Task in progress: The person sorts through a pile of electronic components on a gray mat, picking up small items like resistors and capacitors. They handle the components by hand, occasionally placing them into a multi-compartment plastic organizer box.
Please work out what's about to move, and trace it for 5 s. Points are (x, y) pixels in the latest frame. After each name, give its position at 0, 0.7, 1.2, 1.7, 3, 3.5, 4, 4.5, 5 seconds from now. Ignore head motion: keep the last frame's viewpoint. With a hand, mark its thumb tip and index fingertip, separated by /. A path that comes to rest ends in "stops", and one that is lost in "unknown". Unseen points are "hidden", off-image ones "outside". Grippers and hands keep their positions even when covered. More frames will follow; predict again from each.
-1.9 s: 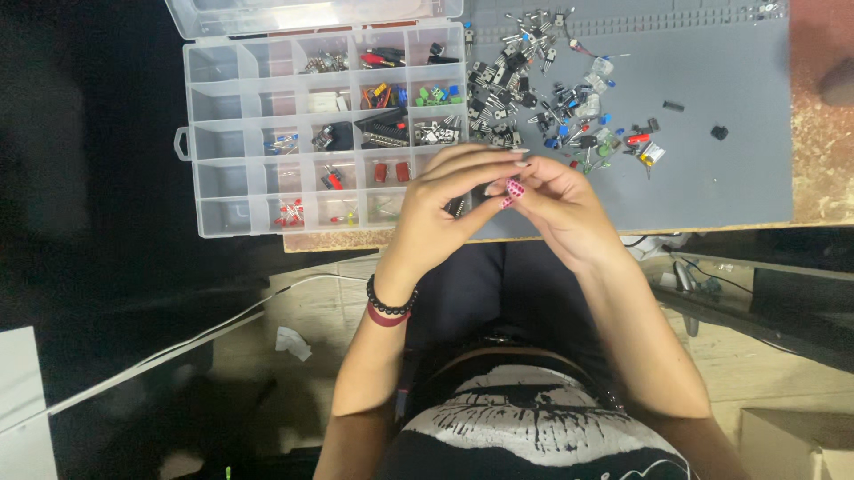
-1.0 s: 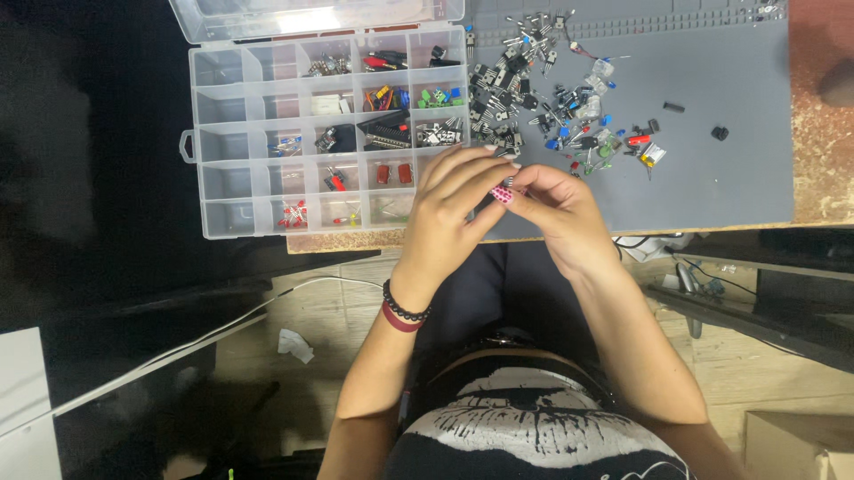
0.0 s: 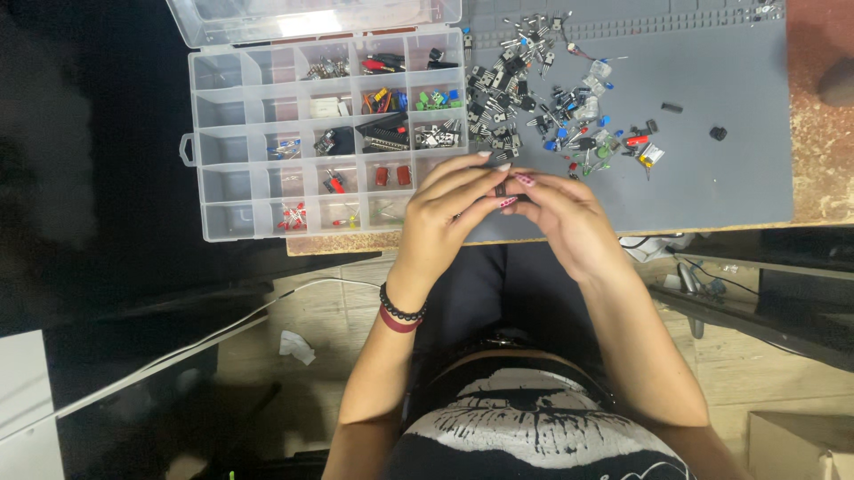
black IC chip with metal pins: (502, 189) (488, 182) (498, 194) (517, 188) (454, 196) (447, 197) hidden hidden hidden
long black IC chip: (671, 108) (671, 108) (671, 108) (671, 108) (671, 108) (671, 108) (671, 108) (671, 108) (687, 100)
left hand: (507, 199)/(508, 172) (492, 193)/(495, 183) (487, 195)/(496, 185) (452, 177)/(467, 169) (445, 190)/(460, 199) (349, 192)/(398, 201) (402, 188)/(434, 209) (466, 163)/(488, 199) (525, 160)/(539, 190)
right hand: (529, 182)/(506, 184) (502, 211)/(532, 198) (489, 203)/(497, 180) (531, 180)/(504, 197) (449, 207)/(454, 187) (450, 192)/(450, 184) (436, 210)/(437, 211) (671, 126)/(675, 120) (682, 113)/(686, 103)

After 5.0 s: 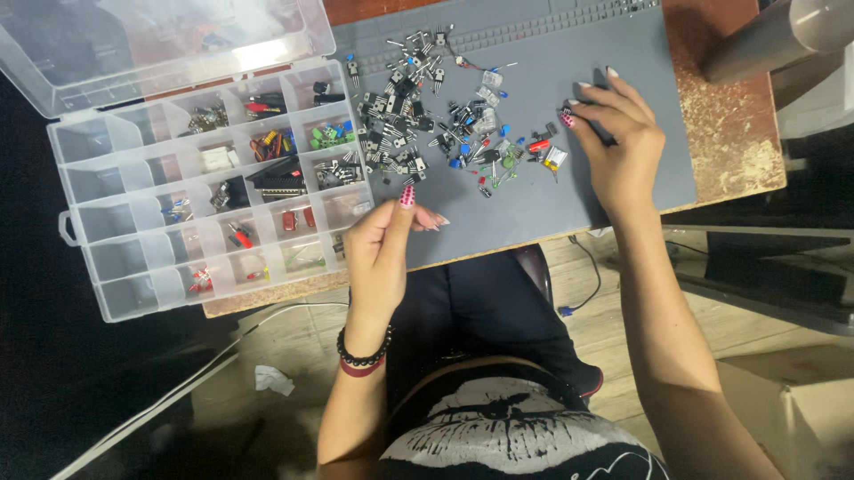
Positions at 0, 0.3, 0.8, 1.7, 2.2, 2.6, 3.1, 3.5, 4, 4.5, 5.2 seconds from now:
long black IC chip: (572, 105) (576, 106) (392, 168) (395, 189) (400, 210) (396, 208) (415, 193) (415, 186) (412, 196) (412, 210) (412, 231)
left hand: (407, 201)/(430, 227) (415, 204)/(436, 231) (373, 182)/(379, 153) (402, 195)/(398, 183) (404, 219)/(402, 201) (390, 210)/(403, 194) (324, 193)/(345, 187) (405, 217)/(409, 179) (392, 202)/(398, 193) (415, 211)/(426, 203) (414, 243)/(429, 216)
right hand: (572, 117)/(573, 107) (569, 116)/(578, 111) (416, 179)/(437, 158) (385, 218)/(388, 196) (379, 226)/(381, 211) (390, 216)/(389, 197) (420, 191)/(410, 199) (424, 189)/(407, 201) (429, 203)/(409, 217) (399, 249)/(399, 204) (400, 242)/(405, 220)

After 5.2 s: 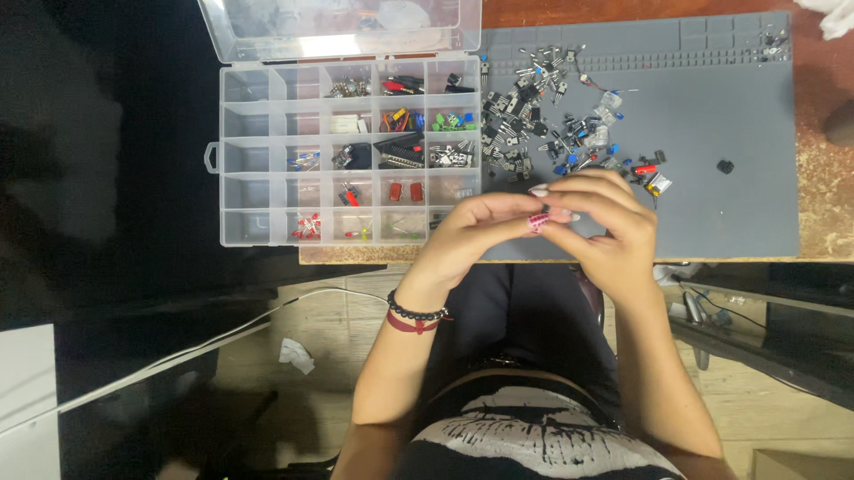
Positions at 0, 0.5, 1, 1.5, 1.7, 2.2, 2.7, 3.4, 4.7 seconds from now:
long black IC chip: (544, 211) (541, 207) (536, 208) (531, 209) (523, 213) (523, 214) (532, 214) (526, 213) (518, 187)
left hand: (544, 222)/(556, 203) (543, 219)/(543, 202) (545, 226)/(546, 206) (531, 225)/(535, 205) (528, 227)/(528, 208) (535, 226)/(535, 204) (535, 223)/(540, 202) (524, 227)/(529, 204) (480, 197)/(488, 168)
right hand: (528, 219)/(541, 199) (527, 209)/(537, 198) (519, 225)/(528, 208) (518, 220)/(530, 200) (509, 225)/(519, 206) (508, 226)/(521, 206) (519, 217)/(533, 201) (521, 215)/(530, 198) (526, 187)/(513, 186)

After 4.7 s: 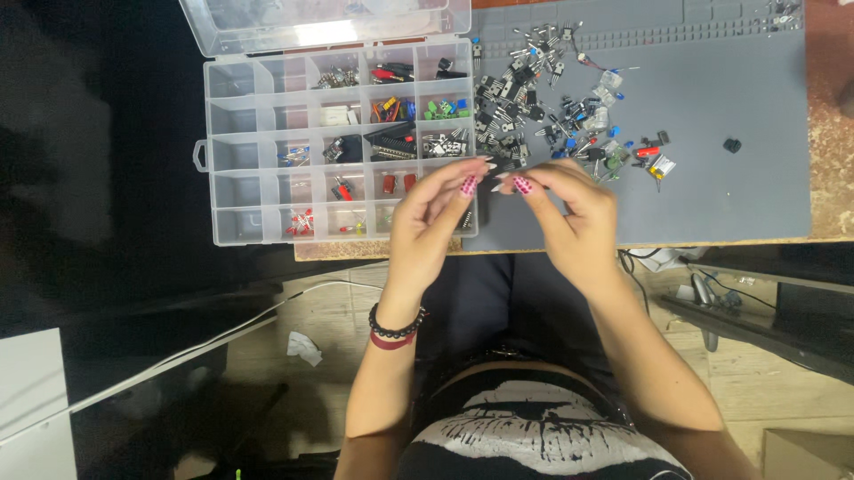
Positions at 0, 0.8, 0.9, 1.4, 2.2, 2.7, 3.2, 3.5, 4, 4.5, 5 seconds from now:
long black IC chip: (511, 177) (517, 194) (515, 193) (510, 187) (510, 199) (498, 194) (440, 216) (443, 220) hidden hidden hidden
left hand: (472, 189)/(480, 159) (512, 199)/(515, 182) (510, 201)/(513, 182) (502, 195)/(499, 189) (519, 213)/(508, 200) (486, 207)/(486, 199) (428, 192)/(431, 193) (435, 192)/(440, 194) (449, 190)/(450, 194) (487, 187)/(486, 189) (489, 187)/(492, 190)
right hand: (520, 177)/(506, 177) (524, 180)/(499, 191) (520, 180)/(496, 192) (526, 173)/(517, 180) (516, 185)/(513, 190) (504, 185)/(508, 193) (454, 214)/(448, 213) (454, 222)/(447, 222) (480, 237)/(467, 216) (741, 152)/(776, 121) (712, 145)/(728, 142)

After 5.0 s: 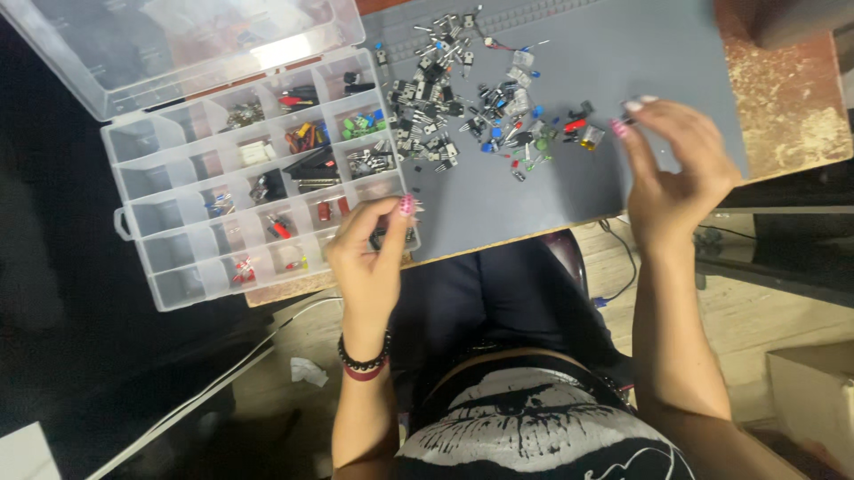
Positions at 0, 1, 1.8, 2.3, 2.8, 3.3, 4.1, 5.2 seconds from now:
small square black component: (627, 119) (441, 200) (439, 219) (450, 223) (437, 210) (431, 205) (430, 216) (446, 206)
left hand: (402, 207)/(409, 207) (441, 224)/(426, 185) (433, 216)/(425, 194) (439, 217)/(428, 202) (425, 215)/(432, 197) (416, 209)/(433, 199) (422, 209)/(428, 201) (431, 214)/(442, 216)
right hand: (618, 117)/(630, 112) (447, 205)/(458, 188) (433, 227)/(440, 201) (433, 234)/(438, 214) (435, 212)/(432, 199) (428, 213)/(431, 202) (431, 224)/(427, 211) (454, 200)/(445, 210)

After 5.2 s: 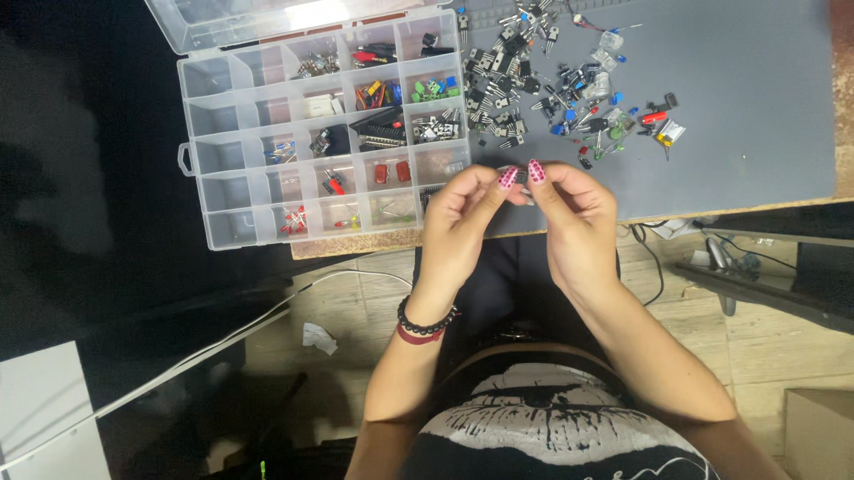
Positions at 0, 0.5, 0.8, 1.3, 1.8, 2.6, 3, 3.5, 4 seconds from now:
small square black component: (522, 175) (526, 179) (521, 177) (532, 178) (555, 172) (541, 178) (533, 182) (524, 187) (524, 175)
left hand: (508, 180)/(517, 185) (517, 179)/(520, 184) (513, 177)/(524, 183) (522, 187)/(534, 195) (542, 190)/(528, 160) (529, 177)/(520, 168) (539, 195)/(534, 177) (514, 193)/(522, 177) (520, 186)/(528, 175)
right hand: (531, 170)/(519, 180) (535, 174)/(523, 180) (532, 177)/(525, 163) (536, 177)/(538, 175) (575, 158)/(557, 171) (550, 178)/(530, 200) (538, 195)/(532, 168) (518, 197)/(520, 171) (534, 175)/(525, 168)

